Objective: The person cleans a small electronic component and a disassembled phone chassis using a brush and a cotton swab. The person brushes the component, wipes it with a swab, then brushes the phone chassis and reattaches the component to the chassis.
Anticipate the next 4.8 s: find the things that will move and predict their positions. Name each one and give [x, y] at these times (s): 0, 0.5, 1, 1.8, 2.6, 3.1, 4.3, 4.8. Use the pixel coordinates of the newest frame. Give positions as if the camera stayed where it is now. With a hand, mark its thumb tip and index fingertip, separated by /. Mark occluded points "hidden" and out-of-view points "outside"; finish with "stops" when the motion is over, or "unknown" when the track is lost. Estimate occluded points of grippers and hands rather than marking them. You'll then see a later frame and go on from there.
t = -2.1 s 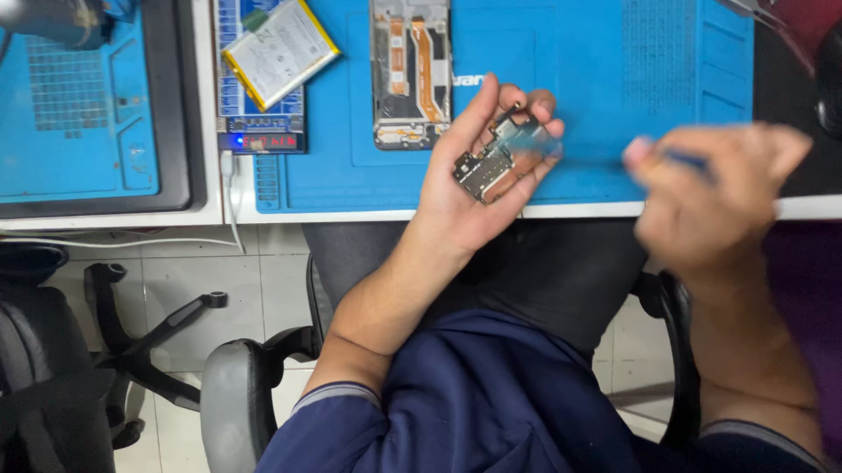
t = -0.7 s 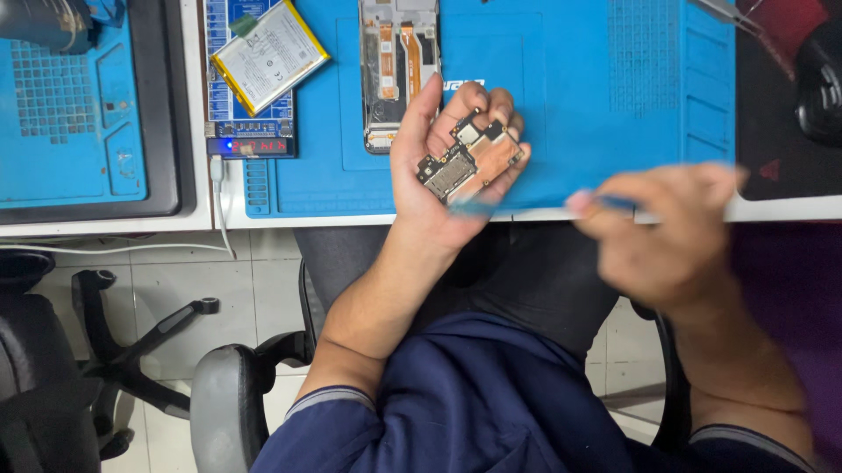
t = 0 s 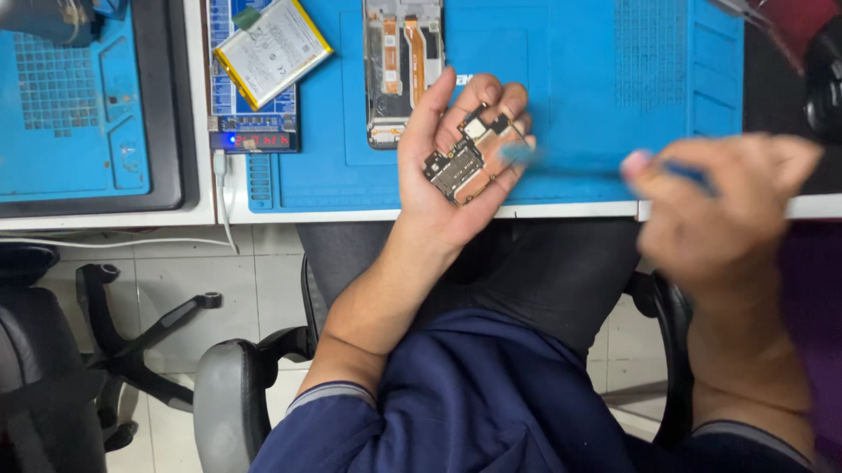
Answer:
phone circuit board with copper shield: [476, 155] [502, 160] [493, 168] [497, 168] [498, 172] [497, 172] [488, 160] [484, 155]
blue toothbrush: [603, 164] [555, 193] [588, 159] [621, 149] [615, 149] [583, 157] [565, 168] [552, 196]
left hand: [448, 76]/[482, 116] [487, 78]/[512, 131] [485, 83]/[503, 122] [472, 82]/[497, 124] [479, 87]/[500, 127] [464, 91]/[492, 125] [462, 88]/[486, 114] [433, 84]/[478, 108]
right hand: [638, 176]/[615, 182] [625, 198]/[593, 200] [628, 169]/[611, 167] [650, 158]/[629, 165] [643, 165]/[629, 172] [631, 183]/[613, 177] [594, 180]/[601, 196] [589, 198]/[585, 206]

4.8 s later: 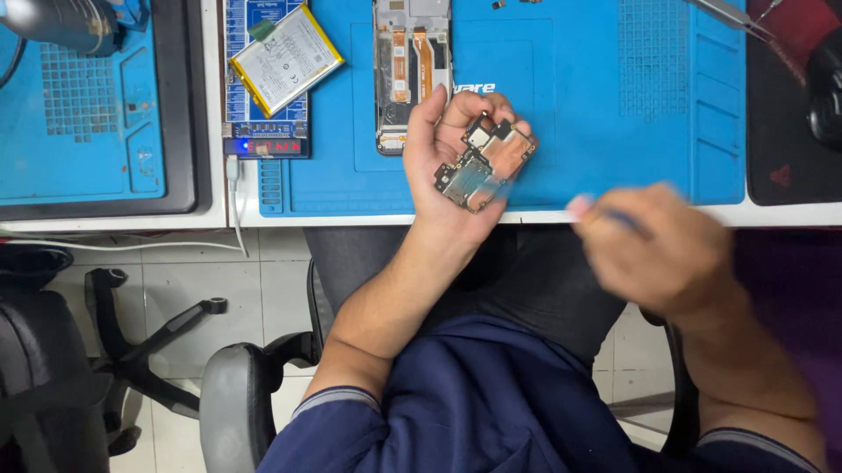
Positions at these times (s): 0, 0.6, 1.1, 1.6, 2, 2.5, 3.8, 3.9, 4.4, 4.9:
phone circuit board with copper shield: [485, 162] [465, 157] [462, 161] [460, 158] [469, 158] [479, 161] [470, 163] [442, 192] [477, 198] [544, 163]
blue toothbrush: [553, 201] [591, 161] [588, 174] [585, 165] [528, 225] [518, 217] [575, 170] [546, 206] [558, 193] [645, 136]
left hand: [436, 94]/[480, 116] [412, 88]/[458, 111] [409, 90]/[456, 116] [416, 89]/[453, 110] [422, 89]/[462, 112] [459, 90]/[479, 120] [429, 94]/[465, 120] [424, 85]/[453, 123] [421, 97]/[449, 155] [497, 105]/[589, 120]
right hand: [588, 203]/[584, 211] [607, 192]/[599, 193] [621, 189]/[609, 187] [611, 181]/[608, 179] [566, 233]/[565, 225] [556, 227]/[553, 220] [602, 182]/[610, 198] [573, 220]/[589, 237] [534, 272]/[607, 178] [593, 157]/[655, 120]

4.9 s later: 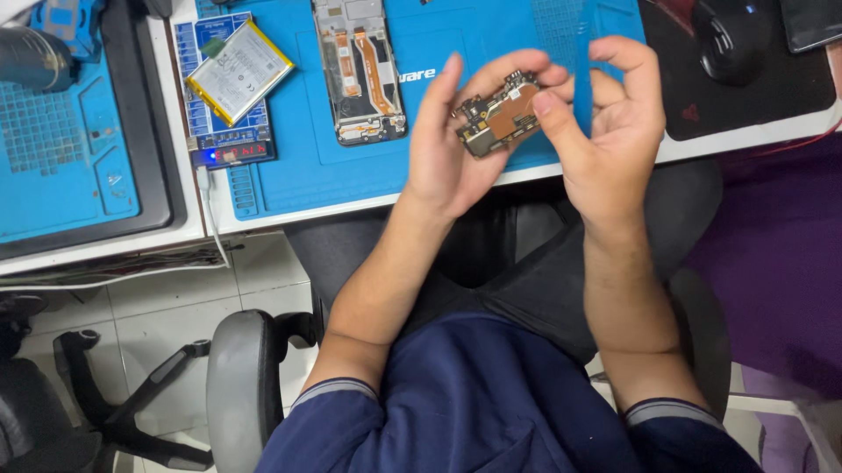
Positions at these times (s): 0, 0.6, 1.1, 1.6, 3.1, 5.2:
phone circuit board with copper shield: [500, 114] [451, 101] [447, 94] [472, 116] [456, 84] [464, 86]
blue toothbrush: [583, 72] [480, 162] [652, 23] outside stops
small black camera module: outside outside outside outside outside [467, 67]
left hand: [448, 66]/[532, 65] [399, 56]/[456, 41] [392, 49]/[456, 38] [406, 50]/[486, 53] [452, 102]/[433, 43] [454, 107]/[447, 87]
right hand: [542, 104]/[589, 59] [530, 148]/[535, 161] [676, 79]/[676, 55] [539, 146]/[552, 61] [461, 7]/[466, 0] outside

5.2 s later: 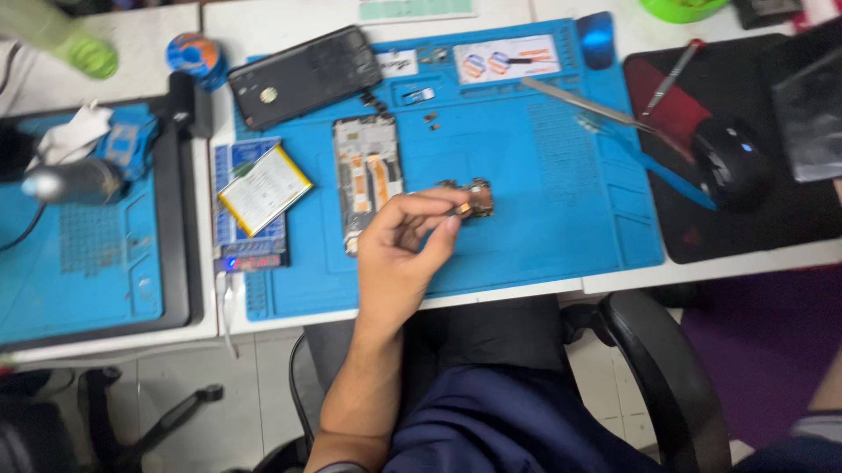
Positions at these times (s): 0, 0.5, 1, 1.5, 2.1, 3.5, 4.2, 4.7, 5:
white cotton swab: hidden [527, 156] [513, 193] [530, 196] [520, 186] [508, 196] [510, 201] stops
small black camera module: [462, 209] [472, 196] [476, 198] [479, 201] stops
left hand: [454, 225]/[447, 208] [462, 207]/[464, 184] [471, 210]/[469, 191] [476, 214]/[472, 198] stops
right hand: [676, 22]/outside [527, 163]/[542, 131] [517, 201]/[527, 163] [537, 203]/[556, 183] [527, 188]/[534, 165] [512, 189]/[524, 185] [513, 191]/[523, 191] [521, 198]/[525, 189] [520, 197]/[522, 194]

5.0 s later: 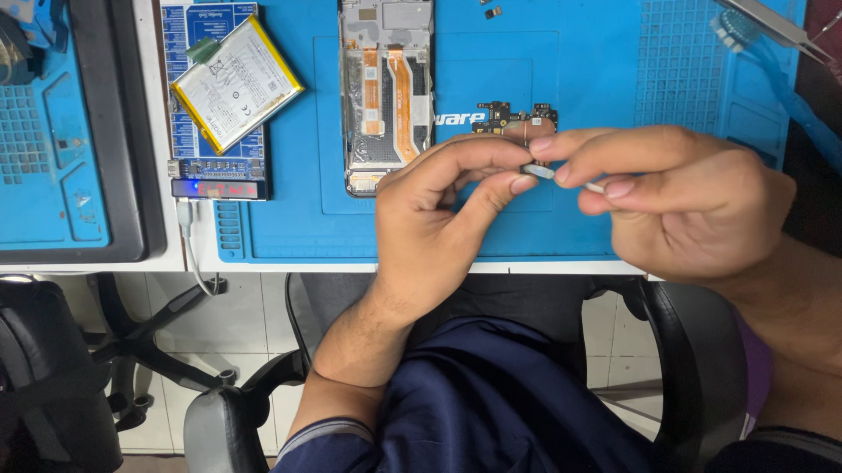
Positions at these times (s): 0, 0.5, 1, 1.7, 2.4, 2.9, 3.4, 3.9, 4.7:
phone circuit board with copper shield: [517, 127] [517, 127] [517, 127] [517, 127] [501, 134] [512, 150] [506, 153] [485, 160] [510, 162]
white cotton swab: [579, 183] [620, 157] [557, 113] [554, 61] [568, 66] [556, 96] [549, 140] [532, 163] [576, 102]
small black camera module: [525, 168] [527, 172] [522, 167] [512, 154] [525, 107] [518, 110] [531, 125] [514, 135] [539, 144]
left hand: [523, 180]/[518, 161] [520, 185]/[516, 165] [514, 180]/[514, 160] [511, 168]/[504, 148] [500, 157]/[474, 74] [504, 163]/[499, 96] [491, 162]/[479, 128] [497, 163]/[453, 118] [511, 175]/[487, 129]
right hand: [591, 169]/[600, 174] [641, 169]/[654, 137] [587, 134]/[614, 127] [569, 107]/[538, 92] [550, 110]/[544, 90] [530, 117]/[531, 104] [528, 140]/[522, 138] [504, 160]/[506, 156] [553, 127]/[569, 123]

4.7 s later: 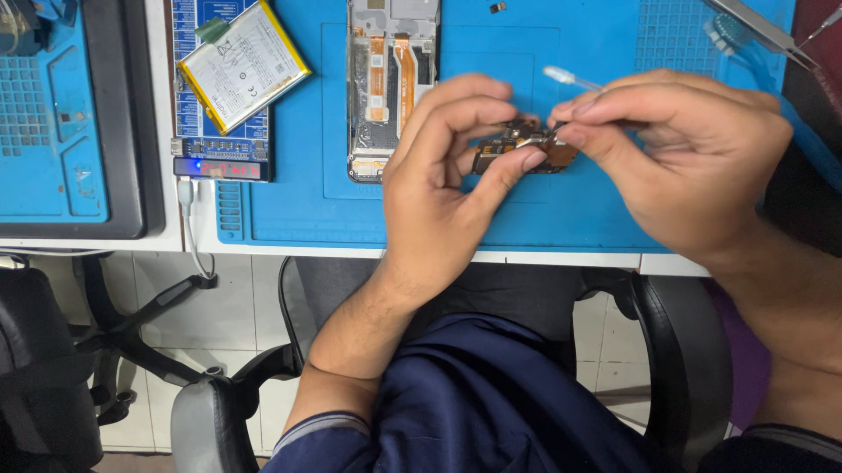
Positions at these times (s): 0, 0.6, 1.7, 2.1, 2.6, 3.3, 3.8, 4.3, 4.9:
phone circuit board with copper shield: [524, 147] [532, 148] [516, 143] [510, 152] [535, 181] [544, 179] [523, 172] [518, 172] [545, 203]
white cotton swab: [592, 88] [599, 91] [595, 100] [601, 103] [620, 126] [623, 149] [630, 130] [616, 130] [630, 175]
small black camera module: [554, 129] [558, 126] [555, 128] [557, 142] [564, 181] [571, 176] [563, 167] [562, 171] [573, 194]
left hand: [525, 159]/[504, 111] [531, 161]/[529, 97] [542, 164]/[508, 125] [538, 165]/[510, 145] [535, 182]/[520, 174] [552, 185]/[529, 169] [546, 186]/[514, 162] [543, 185]/[525, 163] [551, 200]/[543, 178]
right hand: [568, 113]/[584, 108] [562, 118]/[587, 108] [558, 129]/[586, 116] [559, 145]/[589, 123] [563, 187]/[600, 153] [570, 184]/[610, 170] [567, 177]/[608, 154] [569, 179]/[604, 156] [572, 195]/[610, 198]

